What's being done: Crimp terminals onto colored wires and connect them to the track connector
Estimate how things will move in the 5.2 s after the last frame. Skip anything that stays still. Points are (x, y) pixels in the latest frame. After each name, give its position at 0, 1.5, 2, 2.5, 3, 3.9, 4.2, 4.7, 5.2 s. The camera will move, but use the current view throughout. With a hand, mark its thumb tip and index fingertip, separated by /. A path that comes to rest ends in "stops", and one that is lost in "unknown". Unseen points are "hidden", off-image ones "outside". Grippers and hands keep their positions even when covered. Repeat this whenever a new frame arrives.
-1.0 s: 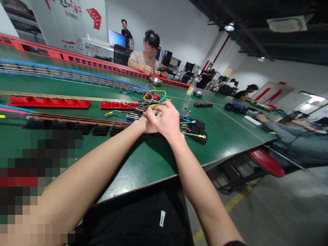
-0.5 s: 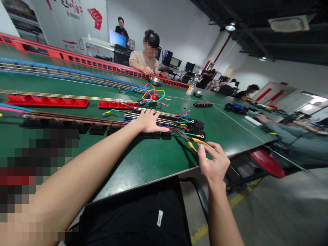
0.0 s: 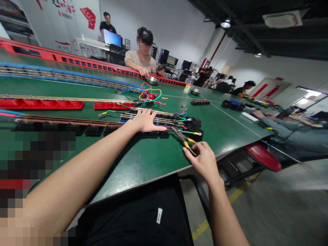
yellow-handled pliers: (188, 142) (193, 143) (193, 142) (194, 144) (194, 145) (199, 147) (195, 147) (193, 143) (191, 145)
right hand: (185, 149)/(191, 150) (205, 137)/(198, 146) (205, 136)/(195, 142) (200, 140)/(201, 149) (204, 141)/(202, 150) (208, 147)/(205, 153) (201, 144)/(199, 153) (198, 138)/(197, 148) (191, 141)/(191, 152)

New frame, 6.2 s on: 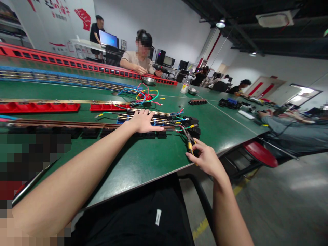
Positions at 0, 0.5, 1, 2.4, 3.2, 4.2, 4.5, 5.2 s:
yellow-handled pliers: (190, 142) (192, 142) (191, 143) (191, 142) (187, 141) (188, 138) (185, 138) (180, 137)
right hand: (187, 153)/(191, 155) (190, 152)/(191, 153) (190, 151)/(189, 152) (198, 139)/(195, 144) (198, 135)/(187, 139) (198, 133)/(189, 135) (186, 138)/(188, 135) (175, 147)/(180, 135)

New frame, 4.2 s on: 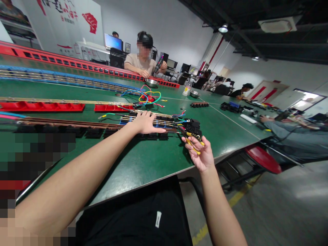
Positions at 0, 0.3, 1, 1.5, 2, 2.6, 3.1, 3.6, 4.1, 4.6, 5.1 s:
yellow-handled pliers: (190, 140) (187, 140) (182, 139) (183, 139) (186, 140) (187, 141) (191, 139) (196, 138) (187, 136) stops
right hand: (200, 136)/(190, 137) (188, 141)/(189, 137) (176, 149)/(182, 137) (180, 151)/(182, 139) (184, 152)/(183, 141) (185, 149)/(184, 141) (199, 137)/(193, 135) (201, 137)/(198, 134) (190, 138)/(189, 132) (194, 138)/(188, 129) (186, 141)/(184, 133)

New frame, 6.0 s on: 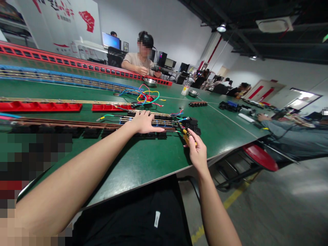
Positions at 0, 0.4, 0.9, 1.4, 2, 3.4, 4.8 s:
yellow-handled pliers: (186, 134) (185, 134) (187, 134) (189, 133) (189, 125) (181, 122) (180, 126)
black connector block with colored wires: (190, 123) (190, 123) (190, 123) (190, 123) (190, 123) (193, 114) (189, 103)
right hand: (190, 138)/(187, 130) (195, 135)/(189, 130) (200, 132)/(193, 130) (198, 133)/(195, 130) (196, 122)/(194, 121) (179, 123)/(176, 121) (174, 133)/(172, 128)

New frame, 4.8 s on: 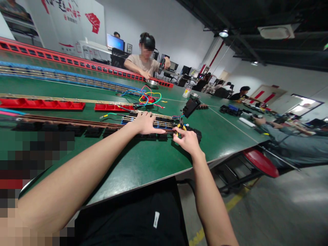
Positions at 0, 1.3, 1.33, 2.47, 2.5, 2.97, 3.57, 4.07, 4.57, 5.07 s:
yellow-handled pliers: (181, 128) (186, 125) (187, 125) (189, 125) (189, 125) (186, 125) (183, 126) (180, 128) (179, 127) (184, 124)
black connector block with colored wires: (191, 106) (195, 121) (195, 121) (195, 123) stops
right hand: (175, 135)/(173, 130) (186, 125)/(185, 121) (186, 125)/(185, 121) (191, 124)/(190, 119) (190, 124)/(189, 119) (189, 122)/(185, 119) (182, 128)/(179, 124) (176, 134)/(174, 129) (175, 133)/(173, 128) (187, 118)/(182, 117)

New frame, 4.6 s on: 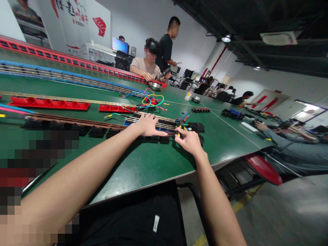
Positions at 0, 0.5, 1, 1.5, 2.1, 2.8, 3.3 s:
yellow-handled pliers: (181, 130) (186, 127) (190, 127) (191, 128) (193, 128) (200, 145) (200, 145)
right hand: (177, 135)/(175, 130) (189, 121)/(184, 119) (207, 122)/(196, 123) (211, 126)/(198, 127) (198, 124)/(192, 124) (218, 145)/(207, 142) (216, 142)/(203, 141)

